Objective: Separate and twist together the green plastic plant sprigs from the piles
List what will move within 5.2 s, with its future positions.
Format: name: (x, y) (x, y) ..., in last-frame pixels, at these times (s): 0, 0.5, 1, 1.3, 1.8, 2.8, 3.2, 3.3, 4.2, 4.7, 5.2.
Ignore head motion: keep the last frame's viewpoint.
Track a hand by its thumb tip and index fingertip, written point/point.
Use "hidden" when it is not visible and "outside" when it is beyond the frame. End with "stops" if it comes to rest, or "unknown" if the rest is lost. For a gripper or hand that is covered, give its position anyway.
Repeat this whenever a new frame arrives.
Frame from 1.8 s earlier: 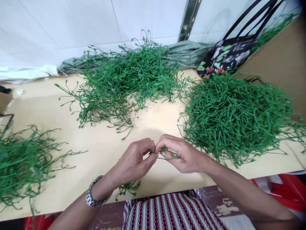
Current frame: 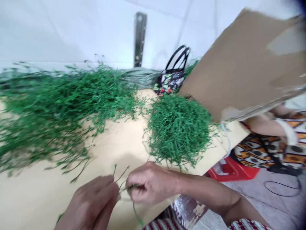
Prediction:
long branched green plastic stem: hidden hidden (92, 190) (92, 202) (97, 203) (95, 199) (92, 199) (95, 199) (92, 204) (73, 206) (94, 202)
small bunch of green plastic sprigs: (134, 192) (199, 94) hidden hidden hidden hidden hidden hidden hidden hidden hidden
small bunch of green plastic sprigs: hidden hidden hidden hidden hidden (125, 169) (127, 158) (125, 162) (130, 164) (155, 172) (126, 165)
right hand: (136, 192)/(138, 194) (199, 102)/(196, 103) (180, 122)/(170, 117) (120, 168)/(112, 162) (126, 170)/(125, 171) (125, 162)/(126, 164) (123, 163)/(120, 156) (114, 177)/(114, 164) (122, 170)/(126, 175) (137, 172)/(139, 179) (115, 176)/(123, 178)

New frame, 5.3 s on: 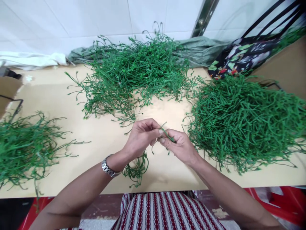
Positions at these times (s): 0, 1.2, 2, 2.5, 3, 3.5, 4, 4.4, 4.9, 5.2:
long branched green plastic stem: (142, 152) (150, 147) (148, 141) (158, 134) (154, 125) (149, 133) (151, 133) (146, 136) (148, 137) (143, 144)
left hand: (165, 131)/(160, 134) (158, 119)/(155, 120) (157, 112)/(154, 114) (144, 116)/(147, 119) (141, 137)/(142, 137) (145, 135)/(138, 130) (144, 142)/(144, 144) (150, 147)/(146, 155) (144, 147)/(145, 150) (140, 142)/(139, 145)

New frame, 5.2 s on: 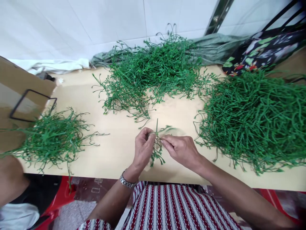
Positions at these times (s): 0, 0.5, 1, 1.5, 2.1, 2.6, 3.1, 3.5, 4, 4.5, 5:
long branched green plastic stem: (157, 136) (159, 136) (158, 134) (150, 129) (159, 133) (156, 138) (157, 131) (164, 135) (171, 142) (173, 142) (174, 142)
small bunch of green plastic sprigs: hidden hidden hidden hidden (169, 137) (184, 141) (168, 141) (171, 143) (173, 150) (175, 159) (175, 161)
left hand: (154, 134)/(153, 136) (159, 141)/(160, 147) (163, 143)/(165, 144) (154, 134)/(156, 133) (159, 140)/(158, 145) (156, 142)/(155, 146) (163, 140)/(162, 137) (166, 142)/(162, 144) (167, 151)/(162, 154) (168, 148)/(166, 153) (170, 146)/(166, 151)
right hand: (163, 142)/(161, 141) (165, 131)/(168, 139) (157, 131)/(161, 140) (154, 138)/(152, 137) (162, 139)/(160, 141) (182, 139)/(186, 144) (160, 144)/(161, 144) (165, 144)/(167, 149) (167, 152)/(175, 158) (167, 148)/(169, 152) (168, 151)/(169, 152)

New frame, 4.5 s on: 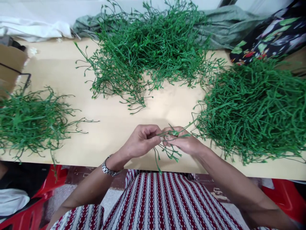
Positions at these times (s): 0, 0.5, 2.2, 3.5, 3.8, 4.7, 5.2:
long branched green plastic stem: (170, 133) (171, 133) (172, 108) (152, 118) (140, 103) (164, 105) (159, 91)
small bunch of green plastic sprigs: hidden hidden hidden (171, 131) (158, 133) (175, 134) (305, 72)
left hand: (164, 139)/(162, 145) (166, 137)/(162, 142) (170, 119)/(166, 113) (168, 122)/(161, 122) (157, 110)/(150, 111) (171, 109)/(161, 110) (168, 103)/(162, 101)

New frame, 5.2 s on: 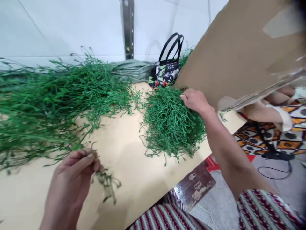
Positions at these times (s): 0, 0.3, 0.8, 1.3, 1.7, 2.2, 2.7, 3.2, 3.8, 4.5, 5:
long branched green plastic stem: (81, 148) (94, 143) (107, 143) (100, 164) (98, 161) (112, 149) (112, 152) (112, 169) (106, 156) (104, 159) (89, 160)
small bunch of green plastic sprigs: hidden hidden hidden hidden hidden hidden (116, 167) (120, 177) (115, 175) (116, 177) (113, 179)
left hand: (99, 154)/(91, 155) (106, 154)/(99, 156) (108, 156)/(106, 154) (110, 170)/(107, 169) (112, 173)/(107, 173) (106, 179)/(107, 181) (108, 177)/(109, 183) (102, 193)/(99, 207) (103, 181)/(102, 184) (94, 188)/(92, 192) (98, 171)/(92, 178)

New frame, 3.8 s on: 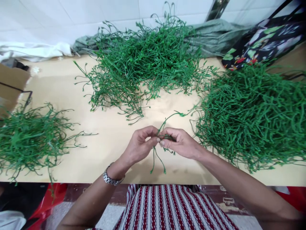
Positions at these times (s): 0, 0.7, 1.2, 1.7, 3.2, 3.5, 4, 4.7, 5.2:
long branched green plastic stem: (165, 121) (166, 122) (151, 118) (149, 116) (175, 116) (159, 142) hidden hidden hidden
tangled clump of green plastic sprigs: (132, 104) (132, 104) (132, 104) (132, 104) (132, 104) (132, 104) (129, 104) (142, 120) (152, 119)
branched green plastic sprig with buds: hidden hidden hidden hidden (93, 92) (93, 92) (93, 92) (93, 92) (114, 105)
left hand: (160, 139)/(158, 141) (155, 140)/(152, 143) (158, 130)/(153, 133) (156, 127)/(151, 130) (164, 136)/(167, 141) (147, 155)/(151, 160) unknown
right hand: (159, 143)/(160, 143) (166, 144)/(167, 148) (160, 136)/(162, 139) (157, 137)/(157, 138) (206, 103)/(193, 93) (169, 125)/(171, 129) (134, 113)/(136, 109) (157, 137)/(156, 135) (160, 145)/(155, 133)

